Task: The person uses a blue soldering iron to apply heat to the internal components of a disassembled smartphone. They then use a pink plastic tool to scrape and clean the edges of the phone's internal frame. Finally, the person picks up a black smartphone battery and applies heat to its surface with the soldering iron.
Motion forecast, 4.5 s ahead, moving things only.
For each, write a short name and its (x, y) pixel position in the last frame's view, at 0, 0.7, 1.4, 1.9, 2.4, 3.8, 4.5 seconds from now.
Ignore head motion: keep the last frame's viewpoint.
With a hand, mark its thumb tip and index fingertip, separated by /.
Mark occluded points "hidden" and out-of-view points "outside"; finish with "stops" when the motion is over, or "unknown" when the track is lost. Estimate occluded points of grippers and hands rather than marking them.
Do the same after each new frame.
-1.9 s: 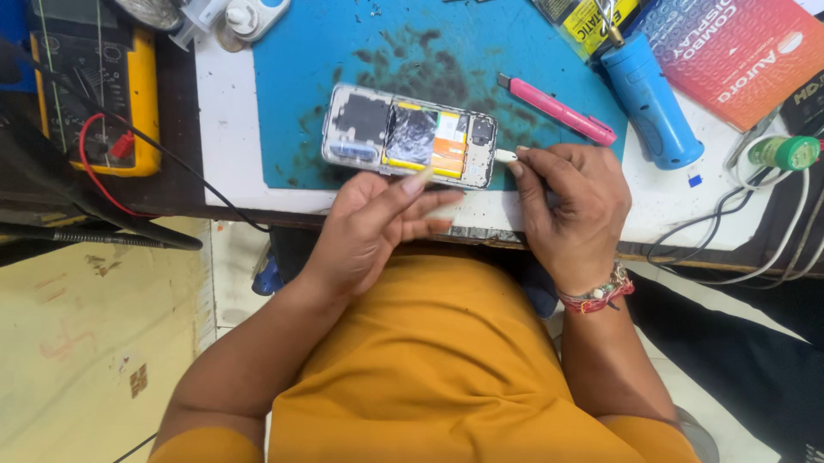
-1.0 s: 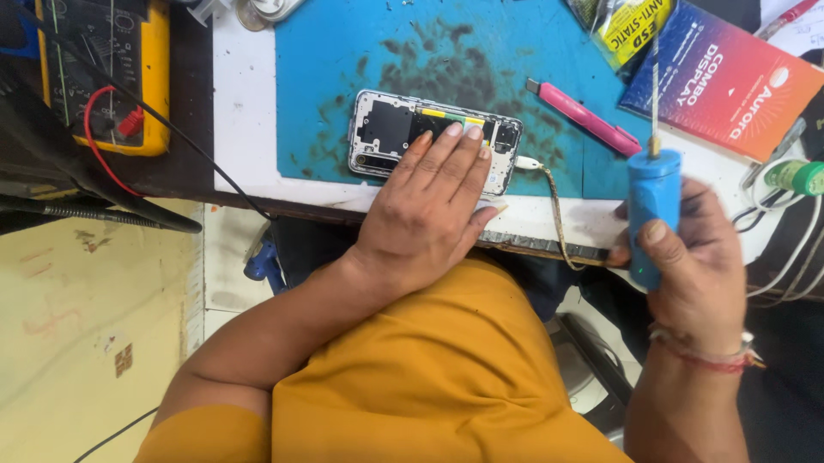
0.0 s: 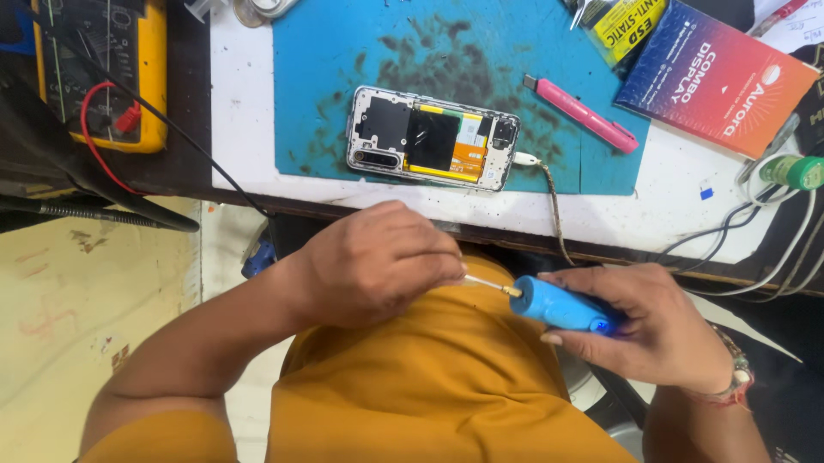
blue soldering iron: (566, 309) (502, 255) (474, 263) (500, 257) (500, 248) (490, 229) (473, 262)
pink utility knife: (583, 114) (583, 114) (642, 99) (583, 189) (577, 178) (537, 190) (706, 56)
left hand: (446, 276)/(455, 269) (499, 274)/(506, 224) (497, 245)/(508, 189) (519, 264)/(519, 208) (510, 264)/(515, 207) (493, 244)/(496, 191) (488, 291)/(498, 249)
right hand: (554, 343)/(543, 278) (550, 277)/(567, 223) (641, 112)/(650, 92) (617, 207)/(599, 186) (698, 158)/(698, 153) (569, 215)/(569, 187) (564, 260)/(570, 240)

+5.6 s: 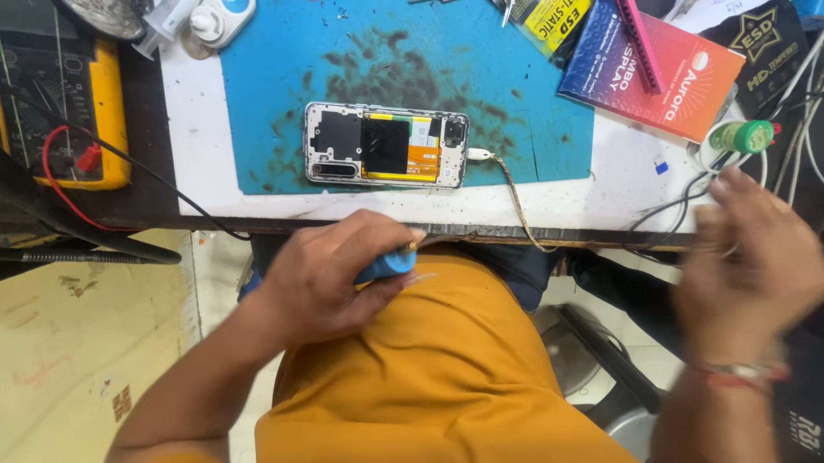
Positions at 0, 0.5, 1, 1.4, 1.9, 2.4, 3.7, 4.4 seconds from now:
disassembled smartphone: (386, 145) (386, 145) (390, 133) (388, 132) (388, 134) (387, 133) (384, 134) (422, 143)
blue soldering iron: (384, 265) (527, 230) (590, 196) (593, 187) (591, 182) (584, 169) (577, 176) (541, 207)
left hand: (408, 275)/(411, 233) (493, 276)/(479, 177) (449, 198)/(420, 135) (450, 200)/(418, 135) (449, 202)/(419, 138) (451, 203)/(420, 137) (440, 208)/(417, 122) (443, 192)/(416, 137)
right hand: (713, 221)/(708, 212) (511, 249)/(528, 189) (554, 213)/(599, 161) (567, 203)/(599, 158) (573, 194)/(599, 160) (568, 181)/(584, 142) (546, 184)/(585, 148) (517, 208)/(552, 187)

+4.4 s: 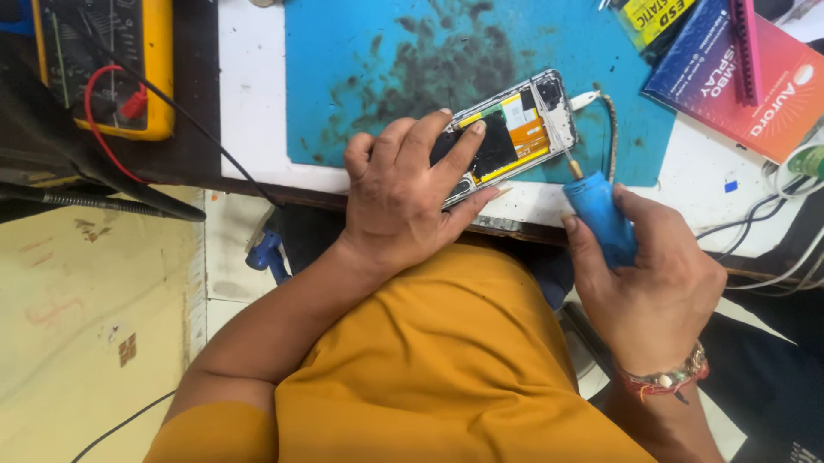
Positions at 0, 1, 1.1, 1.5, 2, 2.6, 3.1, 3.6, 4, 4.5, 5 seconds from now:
disassembled smartphone: (492, 140) (486, 140) (485, 140) (485, 139) (485, 138) (491, 141) (498, 136) (508, 124) stops
blue soldering iron: (601, 221) (571, 224) (569, 224) (568, 224) (564, 223) (559, 235) (549, 233) (542, 225) (532, 226) (519, 234) (528, 245)
left hand: (494, 192)/(476, 129) (491, 193)/(471, 131) (490, 193)/(470, 132) (489, 192)/(471, 131) (490, 192)/(473, 132) (458, 211)/(415, 115) (464, 215)/(408, 120) (471, 199)/(417, 102) (475, 192)/(418, 99) (474, 198)/(404, 92) (474, 201)/(403, 93)
right hand: (574, 219)/(617, 202) (545, 226)/(585, 201) (544, 226)/(584, 201) (542, 226)/(584, 205) (537, 225)/(577, 201) (533, 242)/(577, 212) (523, 242)/(562, 212) (518, 232)/(557, 204) (507, 234)/(544, 205) (499, 245)/(531, 212) (505, 251)/(540, 219)

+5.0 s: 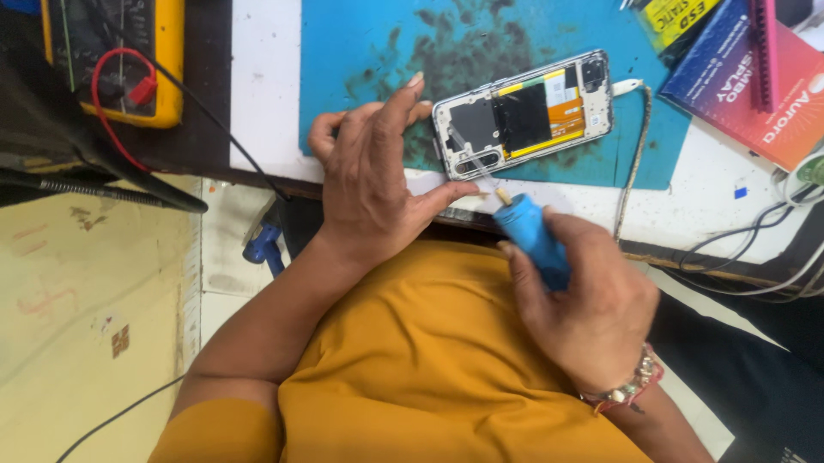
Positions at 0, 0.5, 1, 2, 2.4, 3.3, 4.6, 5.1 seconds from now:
disassembled smartphone: (521, 116) (522, 118) (521, 116) (523, 114) (528, 118) (537, 123) (530, 119) (527, 118)
blue soldering iron: (534, 240) (522, 245) (526, 250) (523, 260) (546, 260) (654, 309) (629, 255) (630, 254)
left hand: (480, 198)/(412, 86) (478, 199)/(418, 86) (476, 198)/(416, 85) (475, 194)/(420, 86) (480, 193)/(434, 95) (379, 229)/(374, 231) (577, 205)/(603, 130) (575, 205)/(599, 131)
right hand: (511, 247)/(546, 215) (505, 256)/(534, 220) (509, 262)/(538, 226) (506, 269)/(535, 236) (517, 270)/(558, 239) (623, 330)/(642, 285) (600, 247)/(644, 244) (600, 249)/(649, 241)

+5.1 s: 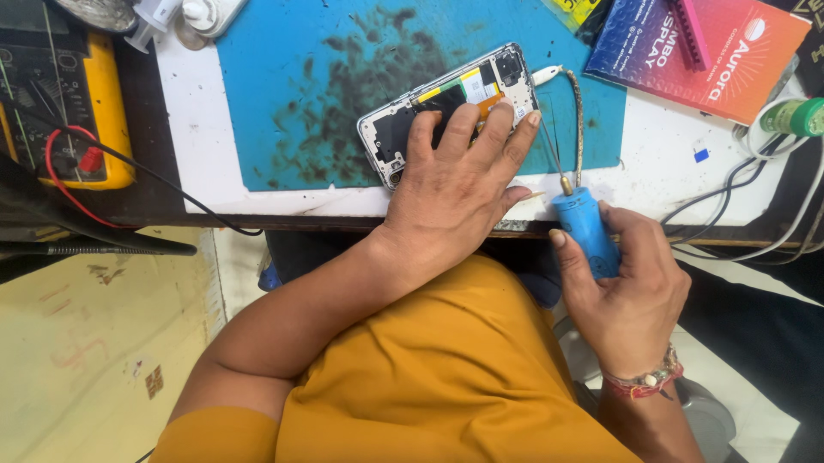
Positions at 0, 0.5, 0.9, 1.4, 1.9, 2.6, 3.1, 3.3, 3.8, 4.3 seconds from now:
blue soldering iron: (587, 233) (586, 233) (582, 235) (591, 235) (592, 234) (611, 230) (600, 240) (603, 239) (587, 234) (455, 225)
left hand: (525, 192)/(529, 115) (524, 191)/(528, 115) (522, 192)/(532, 117) (523, 193)/(532, 118) (524, 192)/(534, 117) (526, 195)/(534, 120) (526, 197)/(536, 124) (527, 196)/(538, 123) (540, 263)/(543, 176) (457, 194)/(473, 173)
right hand: (557, 232)/(604, 216) (556, 232)/(600, 215) (555, 233)/(600, 217) (560, 231)/(608, 215) (562, 232)/(607, 219) (578, 232)/(635, 212) (568, 236)/(616, 229) (567, 234)/(622, 223) (554, 242)/(606, 215) (512, 272)/(543, 241)

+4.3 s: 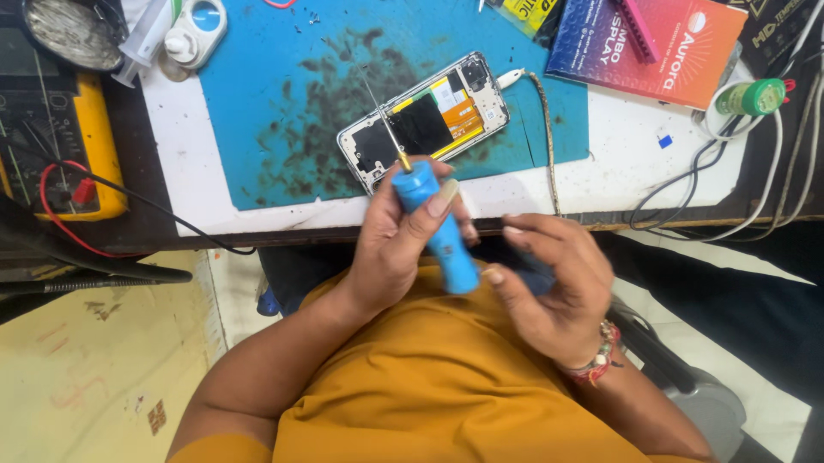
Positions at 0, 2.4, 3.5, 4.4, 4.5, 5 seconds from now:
blue soldering iron: (435, 225) hidden (395, 130) (405, 101) (411, 80) (427, 48)
smooth white charging cable: hidden outside outside (698, 35) (692, 38) (690, 18)
right hand: (493, 266)/(517, 234) (707, 213)/(714, 182) (550, 61)/(547, 28) (529, 66)/(543, 70) (515, 77)/(535, 70) (522, 87)/(519, 80)

